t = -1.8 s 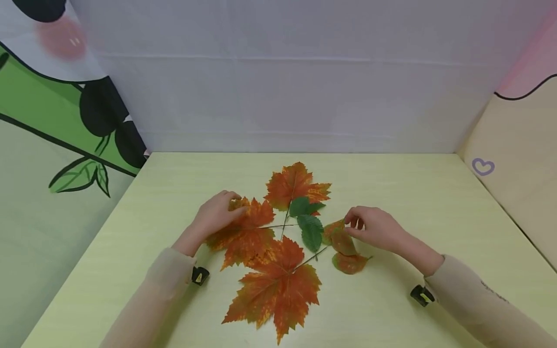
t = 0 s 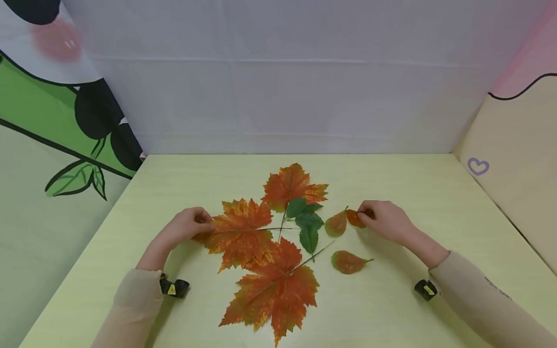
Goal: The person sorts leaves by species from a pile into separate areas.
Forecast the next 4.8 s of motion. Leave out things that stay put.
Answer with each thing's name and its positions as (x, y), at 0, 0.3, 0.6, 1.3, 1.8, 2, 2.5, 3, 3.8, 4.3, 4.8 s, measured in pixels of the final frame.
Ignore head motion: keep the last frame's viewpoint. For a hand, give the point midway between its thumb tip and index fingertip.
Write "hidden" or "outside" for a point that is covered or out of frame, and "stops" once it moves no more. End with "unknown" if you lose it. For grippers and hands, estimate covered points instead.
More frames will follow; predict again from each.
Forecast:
small orange teardrop leaf: (355, 218) (361, 205) (365, 196) (368, 179) (372, 171) stops
left hand: (207, 224) (207, 220) (209, 217) (211, 210) (212, 214) stops
right hand: (350, 217) (356, 202) (361, 192) (365, 175) (368, 169) (370, 167) (372, 165) (376, 166) (367, 179) (353, 196) (337, 221)

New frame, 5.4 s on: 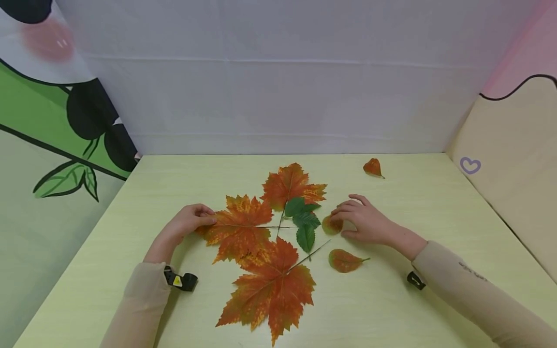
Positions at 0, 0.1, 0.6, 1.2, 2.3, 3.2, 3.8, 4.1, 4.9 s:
small orange teardrop leaf: (332, 224) (332, 224) (334, 219) (330, 218) (323, 215) (324, 211) (345, 198) (362, 183) (386, 163)
right hand: (328, 227) (328, 226) (329, 223) (326, 223) (321, 223) (323, 215) (344, 199) (361, 182) (384, 164)

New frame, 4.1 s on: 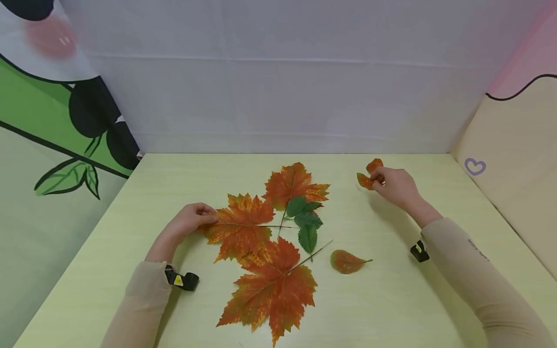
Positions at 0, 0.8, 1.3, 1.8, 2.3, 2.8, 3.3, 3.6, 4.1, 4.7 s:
small orange teardrop leaf: (366, 182) (391, 161) (393, 162) stops
right hand: (365, 182) (388, 164) (391, 164) (388, 165) (393, 168) (381, 181) (357, 204) (343, 223) (334, 251) (333, 268)

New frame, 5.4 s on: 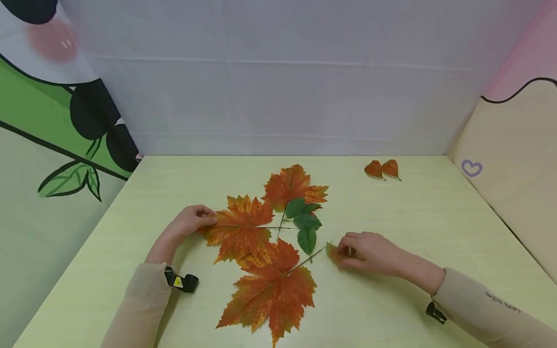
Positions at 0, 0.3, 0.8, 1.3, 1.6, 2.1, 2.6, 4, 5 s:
small orange-green teardrop leaf: (336, 254) (336, 248) (345, 233) (350, 207) (354, 191) (359, 176) (360, 170) stops
right hand: (331, 261) (332, 252) (340, 231) (345, 205) (350, 190) (356, 174) (357, 168) (340, 186) (301, 229)

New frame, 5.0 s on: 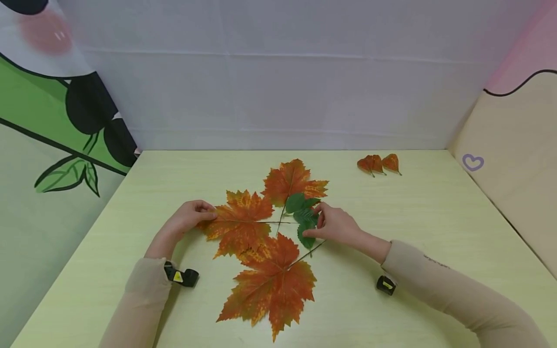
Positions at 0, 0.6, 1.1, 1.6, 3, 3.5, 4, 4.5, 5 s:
small green leaf: (306, 235) (312, 230) (326, 210) (354, 198) (413, 187) stops
right hand: (301, 224) (304, 221) (321, 205) (350, 193) (409, 181) (411, 181) (401, 180) (365, 187) (328, 197)

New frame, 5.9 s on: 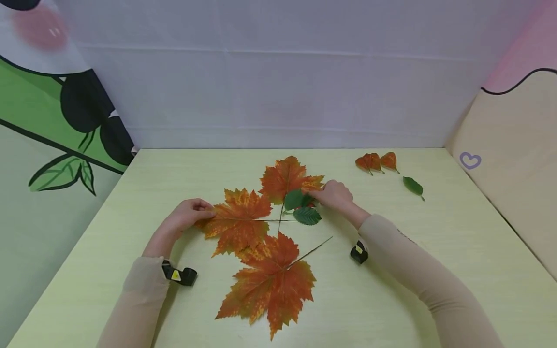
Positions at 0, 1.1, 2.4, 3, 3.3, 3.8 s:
small green leaf: (307, 200) (345, 181) (397, 185) (399, 186) stops
right hand: (308, 198) (341, 176) (389, 177) (390, 178) (385, 176) (356, 183)

